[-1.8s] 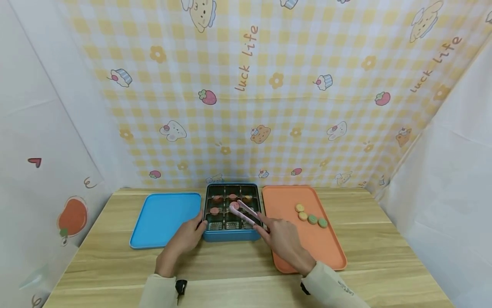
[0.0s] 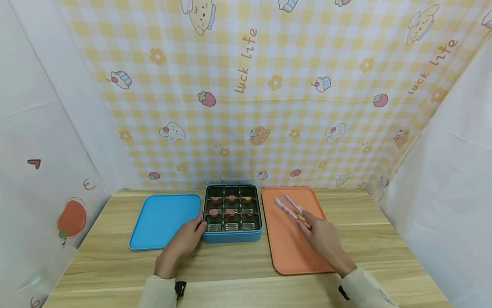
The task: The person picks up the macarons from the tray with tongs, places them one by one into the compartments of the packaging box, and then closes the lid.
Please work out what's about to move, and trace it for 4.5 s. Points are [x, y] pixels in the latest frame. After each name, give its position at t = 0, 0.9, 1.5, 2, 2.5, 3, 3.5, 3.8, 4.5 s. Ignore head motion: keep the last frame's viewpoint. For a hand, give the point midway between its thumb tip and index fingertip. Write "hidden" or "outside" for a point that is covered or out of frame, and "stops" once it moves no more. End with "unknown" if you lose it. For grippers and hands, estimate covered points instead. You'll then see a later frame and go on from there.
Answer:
pink tongs: [293, 211] [310, 219] [310, 219] [307, 216] [298, 213] [290, 214] [282, 212] [279, 213] [268, 215]
yellow macaron: [298, 209] [298, 209] [298, 209] [294, 204] [285, 202] [277, 202] [268, 201] [264, 201] [254, 204]
right hand: [296, 220] [316, 229] [315, 231] [312, 230] [301, 226] [293, 223] [285, 222] [281, 221] [271, 221]

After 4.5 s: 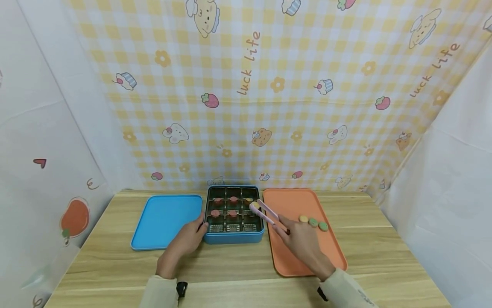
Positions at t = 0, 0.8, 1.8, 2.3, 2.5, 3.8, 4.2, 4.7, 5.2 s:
pink tongs: [270, 216] [266, 217] [276, 216] [294, 216] [300, 219] [317, 228] [316, 226] [309, 224] [297, 224]
yellow macaron: [255, 205] [252, 207] [248, 213] stops
yellow macaron: [304, 219] [304, 219] [304, 219] [304, 219] [304, 219] [304, 219] [302, 216] [294, 212] [281, 212]
right hand: [272, 222] [269, 223] [280, 223] [298, 225] [305, 229] [323, 234] [321, 234] [314, 232] [303, 232]

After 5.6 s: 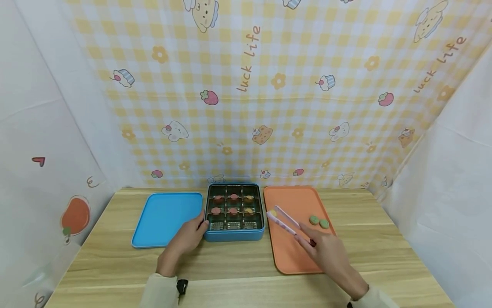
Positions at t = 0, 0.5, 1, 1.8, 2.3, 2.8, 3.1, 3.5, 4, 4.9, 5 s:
pink tongs: [290, 227] [279, 231] [269, 231] [268, 231] [267, 231] [285, 226] [306, 228] [324, 229] [331, 231] [321, 225] [319, 224]
yellow macaron: [273, 214] [262, 219] [252, 221] [251, 221] [252, 227] stops
green macaron: [314, 220] [314, 220] [314, 220] [314, 220] [314, 220] [314, 220] [314, 220] [314, 220] [314, 220] [306, 211] [304, 210]
right hand: [296, 234] [284, 238] [274, 238] [274, 239] [273, 238] [291, 234] [312, 236] [330, 238] [337, 240] [326, 232] [324, 232]

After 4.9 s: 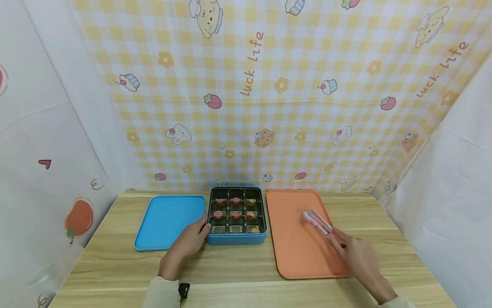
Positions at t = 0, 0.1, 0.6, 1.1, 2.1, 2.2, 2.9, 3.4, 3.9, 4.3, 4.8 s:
pink tongs: [324, 228] [322, 227] [310, 224] [293, 223] [275, 226] [273, 227] [258, 233] [252, 234] stops
green macaron: [309, 214] [307, 213] [294, 208] [278, 209] [260, 212] [257, 213] [240, 220] [234, 225] stops
right hand: [329, 236] [326, 236] [313, 233] [298, 232] [280, 233] [278, 234] [263, 240] [257, 242] stops

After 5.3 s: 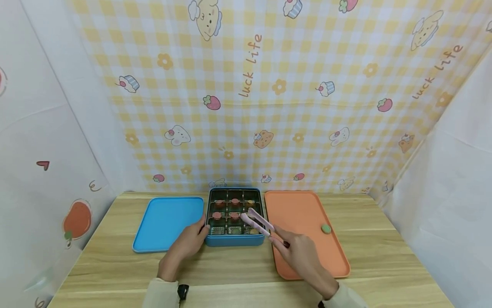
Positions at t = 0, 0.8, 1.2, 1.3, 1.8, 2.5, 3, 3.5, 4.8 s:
pink tongs: [263, 227] [300, 225] [316, 228] [319, 228] [330, 233] [337, 236] [337, 237] [334, 236] [318, 229]
green macaron: [326, 228] [326, 228] [326, 228] [326, 228] [326, 228] [326, 228] [324, 226] [320, 224] [304, 215]
right hand: [268, 235] [305, 235] [321, 237] [324, 237] [337, 241] [343, 246] [341, 246] [339, 245] [323, 238]

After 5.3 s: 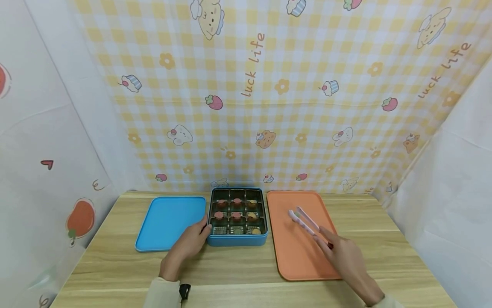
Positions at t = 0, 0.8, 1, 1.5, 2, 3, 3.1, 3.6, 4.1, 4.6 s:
pink tongs: [311, 227] [296, 225] [292, 224] [281, 226] [269, 227] [242, 228] [240, 229] [233, 232] [233, 233] [237, 230]
green macaron: [296, 212] [281, 211] [277, 211] [266, 212] [254, 214] [227, 217] [224, 219] [219, 223] [220, 224] [220, 231]
right hand: [315, 237] [301, 234] [296, 233] [285, 234] [274, 235] [247, 236] [245, 237] [238, 238] [238, 240] [242, 236]

